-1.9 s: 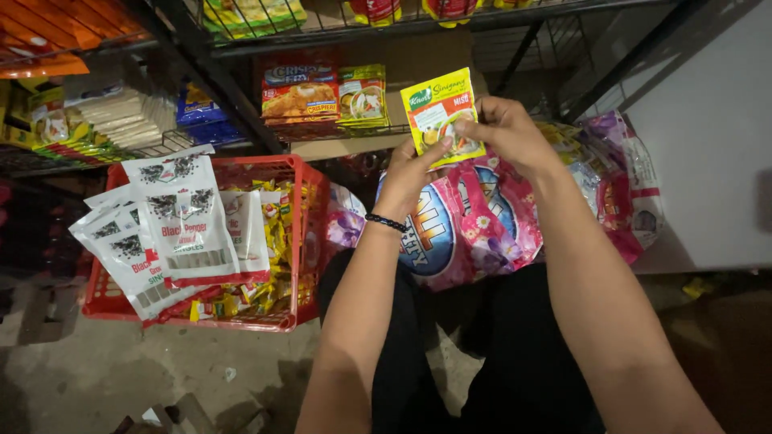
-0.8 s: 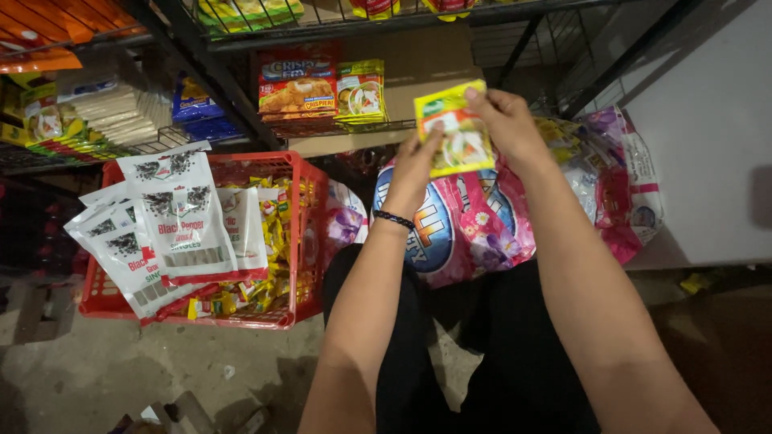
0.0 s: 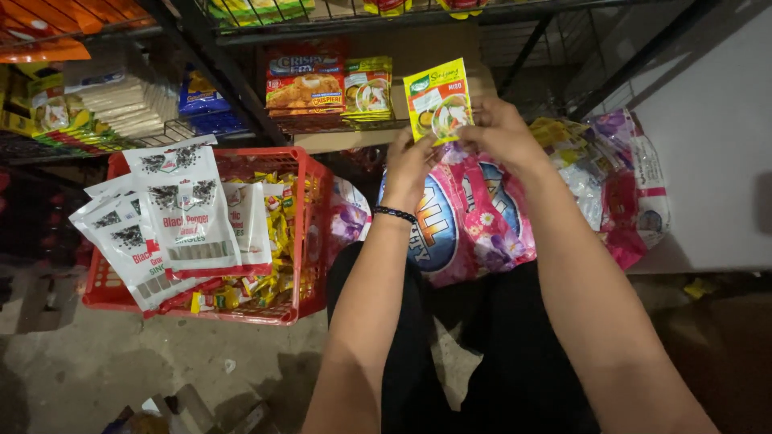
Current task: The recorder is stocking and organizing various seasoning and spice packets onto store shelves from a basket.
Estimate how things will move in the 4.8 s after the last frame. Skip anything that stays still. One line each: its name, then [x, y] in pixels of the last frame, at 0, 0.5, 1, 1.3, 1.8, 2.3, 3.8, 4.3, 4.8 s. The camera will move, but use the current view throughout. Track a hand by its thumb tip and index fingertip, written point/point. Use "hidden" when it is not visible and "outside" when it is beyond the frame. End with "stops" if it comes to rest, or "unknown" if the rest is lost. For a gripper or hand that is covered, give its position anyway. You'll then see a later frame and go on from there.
yellow Knorr Sinigang Miso packets with red label: [439, 104] [403, 93] [390, 98] [383, 94] [378, 84] [378, 83] [374, 83] [377, 83] [405, 72]
left hand: [432, 133]/[429, 124] [400, 127]/[386, 121] [385, 128]/[384, 113] [381, 130]/[374, 113] [383, 124]/[374, 105] [386, 119]/[373, 100] [388, 119]/[365, 104] [385, 120]/[367, 99] [453, 127]/[442, 117]
right hand: [461, 132]/[460, 107] [428, 119]/[440, 87] [417, 119]/[411, 108] [409, 113]/[403, 105] [408, 104]/[398, 99] [404, 104]/[395, 96] [400, 112]/[388, 94] [410, 119]/[394, 90] [528, 112]/[526, 95]

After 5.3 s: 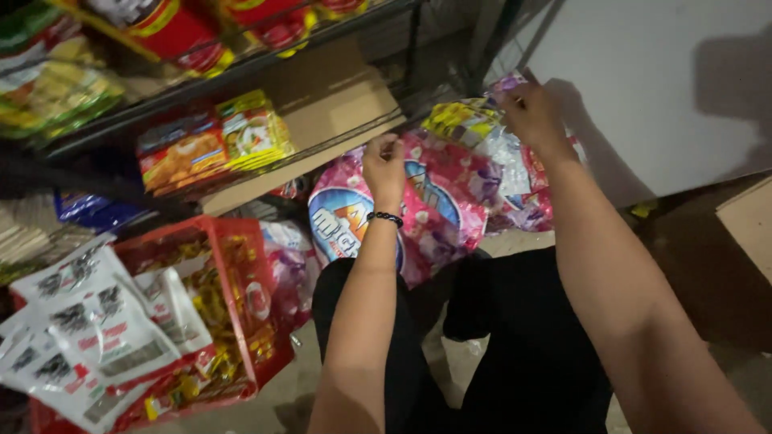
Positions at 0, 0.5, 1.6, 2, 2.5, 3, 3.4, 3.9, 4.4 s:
yellow Knorr Sinigang Gabi packets with purple label: hidden [453, 112] [450, 109] [448, 124] [451, 138] [434, 153] [375, 138] [333, 138] [316, 140]
left hand: [399, 141]/[395, 138] [454, 132]/[437, 124] [468, 147]/[462, 123] [477, 154]/[468, 144] [478, 170]/[463, 151] [441, 178]/[440, 161] [386, 153]/[383, 144] [316, 150]/[328, 145] [331, 163]/[321, 144]
right hand: [498, 97]/[503, 105] [480, 124]/[471, 101] [457, 139]/[474, 121] [482, 139]/[481, 132] [473, 154]/[480, 150] [430, 122]/[431, 132] [392, 134]/[404, 131] [348, 140]/[351, 142] [331, 113]/[341, 125]

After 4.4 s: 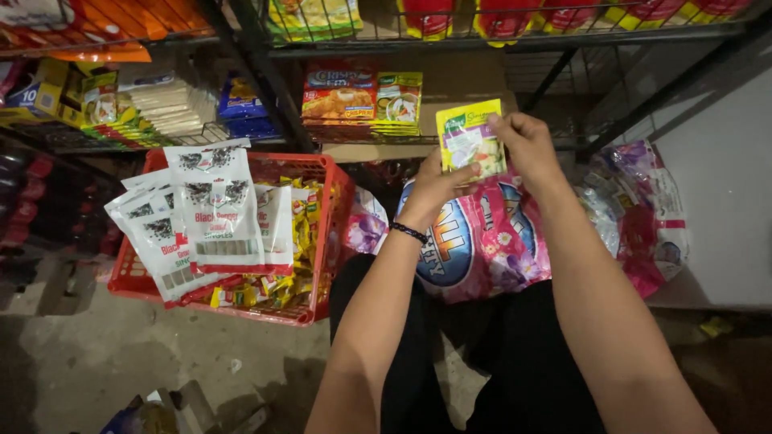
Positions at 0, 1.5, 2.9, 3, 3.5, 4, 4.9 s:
yellow Knorr Sinigang Gabi packets with purple label: [472, 140] [399, 91] [384, 83] [384, 81] [402, 90] stops
left hand: [475, 167]/[468, 145] [392, 115]/[389, 107] [379, 108]/[369, 106] [377, 110]/[368, 104] [430, 121]/[430, 116] [519, 159]/[523, 156] [573, 181]/[567, 193]
right hand: [492, 120]/[492, 135] [424, 110]/[415, 102] [414, 116]/[401, 95] [414, 113]/[406, 92] [480, 112]/[480, 95] [609, 167]/[606, 157] [591, 205]/[594, 190]

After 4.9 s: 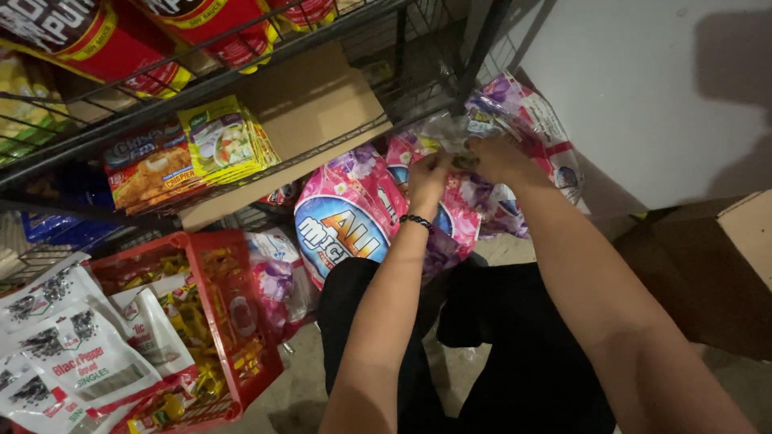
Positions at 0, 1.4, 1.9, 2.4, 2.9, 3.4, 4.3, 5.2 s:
yellow Knorr Sinigang Gabi packets with purple label: [454, 156] [374, 144] [327, 143] [361, 131] [350, 151] [323, 168] [253, 123] [215, 143]
left hand: [446, 151]/[448, 163] [362, 174]/[363, 169] [329, 169]/[327, 171] [361, 174]/[352, 154] [337, 174]/[340, 171] [287, 173]/[299, 175] [241, 160]/[234, 151] [204, 171]/[190, 153]
right hand: [474, 166]/[472, 149] [391, 122]/[386, 125] [347, 165]/[342, 125] [355, 142]/[352, 142] [359, 136]/[361, 140] [319, 136]/[323, 138] [289, 142]/[286, 127] [247, 149]/[232, 141]

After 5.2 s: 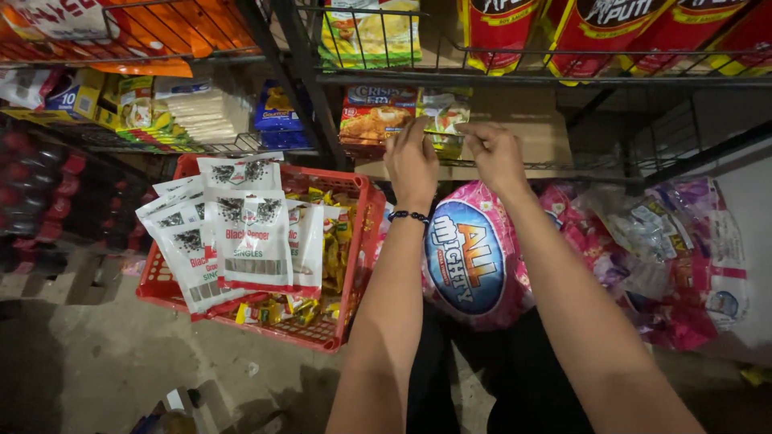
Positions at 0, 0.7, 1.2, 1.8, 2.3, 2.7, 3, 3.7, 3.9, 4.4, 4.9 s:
yellow Knorr Sinigang Gabi packets with purple label: hidden hidden hidden hidden hidden hidden [671, 228] [660, 181] [644, 175] [613, 158] [555, 145]
left hand: [425, 138]/[424, 118] [434, 143]/[428, 127] [515, 157]/[510, 128] [623, 218]/[624, 202] [621, 251]/[628, 231] [655, 244]/[650, 248] [645, 228]/[642, 211] [613, 201]/[601, 198] [611, 201]/[600, 188] [577, 180]/[560, 165] [538, 182]/[537, 180]
right hand: [468, 137]/[460, 124] [471, 144]/[463, 129] [532, 160]/[531, 135] [662, 241]/[660, 216] [648, 270]/[644, 236] [655, 260]/[651, 254] [690, 241]/[688, 239] [679, 205]/[672, 201] [645, 211]/[630, 194] [614, 195]/[596, 189] [582, 168]/[582, 167]

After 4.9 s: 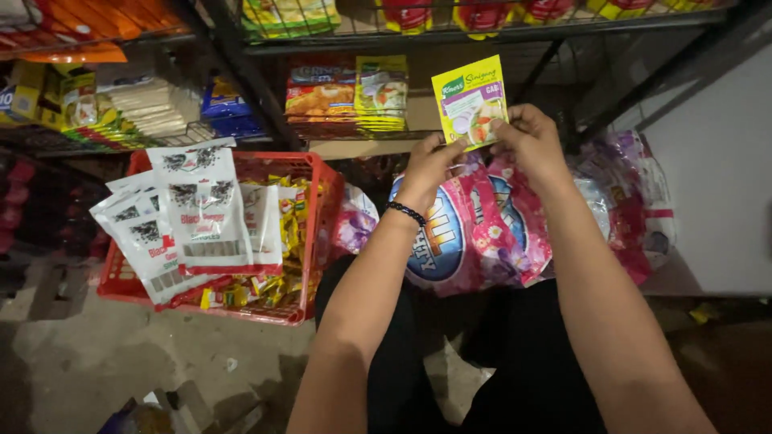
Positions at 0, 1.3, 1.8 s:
yellow Knorr Sinigang Gabi packets with purple label: [472, 104] [360, 89] [359, 84]
left hand: [463, 140]/[463, 140] [352, 110]/[331, 88] [349, 108]/[330, 88]
right hand: [497, 122]/[498, 121] [384, 93]/[383, 80] [381, 95]/[377, 81]

